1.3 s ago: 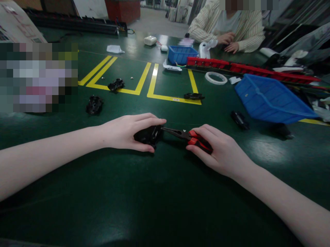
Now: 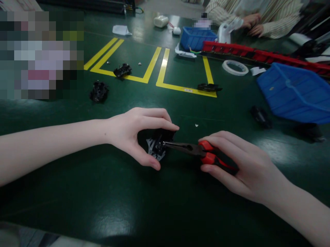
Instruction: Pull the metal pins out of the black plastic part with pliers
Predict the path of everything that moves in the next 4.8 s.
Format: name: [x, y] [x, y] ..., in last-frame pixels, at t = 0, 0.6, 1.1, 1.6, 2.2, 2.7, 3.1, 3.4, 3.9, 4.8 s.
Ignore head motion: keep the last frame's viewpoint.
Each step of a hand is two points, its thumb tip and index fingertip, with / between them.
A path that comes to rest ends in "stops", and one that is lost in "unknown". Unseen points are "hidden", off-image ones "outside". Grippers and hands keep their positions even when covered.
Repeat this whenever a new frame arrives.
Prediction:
red-handled needle-nose pliers: [204, 152] [206, 150] [205, 150] [203, 150] [203, 148] [208, 149] [215, 147] [219, 151] [221, 164] [219, 164]
black plastic part with metal pins: [159, 143] [158, 144] [158, 143] [158, 147] [159, 141] [154, 141] [158, 137] [161, 143] [162, 156] [164, 158]
left hand: [159, 168]/[182, 133] [158, 167]/[181, 134] [159, 167]/[182, 134] [158, 164]/[180, 137] [156, 161]/[177, 133] [153, 154]/[171, 137] [156, 147]/[170, 128] [162, 152]/[171, 138] [160, 177]/[174, 152] [166, 179]/[176, 155]
right hand: [203, 165]/[199, 147] [205, 163]/[201, 145] [203, 162]/[201, 144] [200, 162]/[202, 143] [200, 157]/[203, 140] [206, 159]/[207, 142] [212, 157]/[211, 140] [217, 163]/[215, 142] [219, 175]/[216, 149] [217, 175]/[213, 149]

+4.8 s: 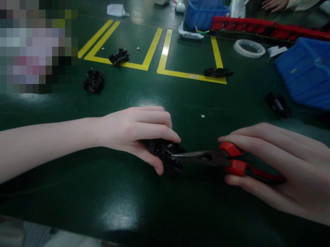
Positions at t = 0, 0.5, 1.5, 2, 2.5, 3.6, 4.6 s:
red-handled needle-nose pliers: [229, 159] [214, 151] [219, 150] [221, 146] [219, 135] [245, 121] [245, 121]
black plastic part with metal pins: [166, 152] [167, 144] [171, 143] [166, 137] [166, 133] [166, 112] [169, 117]
left hand: [168, 176]/[179, 149] [166, 157]/[176, 137] [164, 149]/[171, 146] [162, 144]/[168, 141] [162, 137]/[169, 135] [157, 115]/[167, 109] [165, 125]/[175, 107]
right hand: [226, 171]/[222, 143] [214, 163]/[210, 142] [219, 162]/[216, 141] [220, 155]/[216, 141] [220, 146]/[214, 123] [186, 130]/[180, 130] [192, 133]/[179, 134]

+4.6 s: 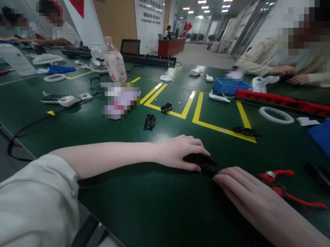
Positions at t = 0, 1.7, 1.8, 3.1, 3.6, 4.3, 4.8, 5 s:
black plastic part with metal pins: [204, 164] [239, 218] [239, 217] [232, 204] [227, 198] [216, 185] [210, 174] [211, 173]
left hand: [201, 170]/[210, 156] outside/[268, 212] outside/[266, 210] outside/[253, 200] [239, 239]/[245, 193] [220, 210]/[226, 182] [217, 194]/[218, 169] [219, 192]/[218, 168]

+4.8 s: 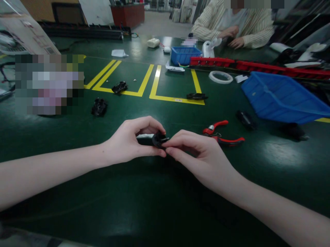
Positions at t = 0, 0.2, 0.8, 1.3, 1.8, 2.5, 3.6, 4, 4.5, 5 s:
red-handled needle-nose pliers: [214, 134] [214, 134] [214, 134] [214, 134] [214, 134] [201, 132] [204, 140] [199, 144] stops
left hand: [164, 155]/[164, 134] [165, 153]/[164, 132] [165, 158]/[167, 134] [164, 158]/[168, 137] [163, 153]/[165, 132] [164, 146]/[166, 132] [161, 151]/[171, 130] [157, 155]/[167, 132] [162, 165]/[166, 122] [163, 167]/[168, 132]
right hand: [168, 149]/[161, 150] [170, 145]/[164, 145] [171, 152]/[164, 152] [167, 152]/[163, 154] [185, 151]/[178, 130] [204, 140]/[205, 121] [199, 148]/[202, 135] [197, 152]/[199, 136] stops

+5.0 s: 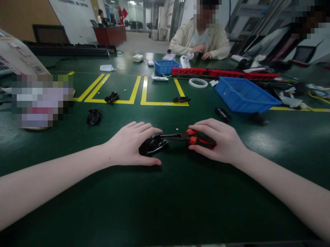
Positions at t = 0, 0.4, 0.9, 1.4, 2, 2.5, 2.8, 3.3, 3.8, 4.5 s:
red-handled needle-nose pliers: [190, 137] [191, 138] [192, 138] [190, 139] [190, 143] [195, 146] [194, 146] [193, 145] [194, 144] [189, 146]
left hand: [162, 162]/[162, 131] [163, 161]/[161, 130] [162, 166]/[161, 128] [156, 156]/[167, 131] [163, 163]/[170, 134] [161, 162]/[169, 134] stops
right hand: [190, 145]/[188, 129] [191, 147]/[188, 129] [191, 147]/[188, 129] [189, 148]/[187, 131] [191, 151]/[188, 137] [196, 154]/[195, 138] [195, 155]/[193, 140] [194, 154]/[194, 141] [195, 155]/[192, 137] [190, 155]/[189, 141]

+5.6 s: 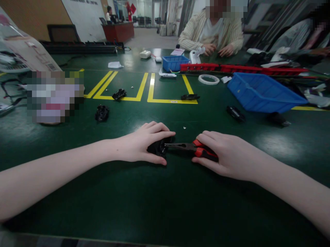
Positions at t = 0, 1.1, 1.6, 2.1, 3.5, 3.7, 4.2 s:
black plastic part with metal pins: [159, 148] [163, 144] [163, 144] [163, 144] [163, 139] stops
right hand: [193, 158]/[198, 149] [197, 157]/[198, 146] [198, 155]/[199, 146] [197, 155]/[199, 146] [195, 154]/[196, 143] stops

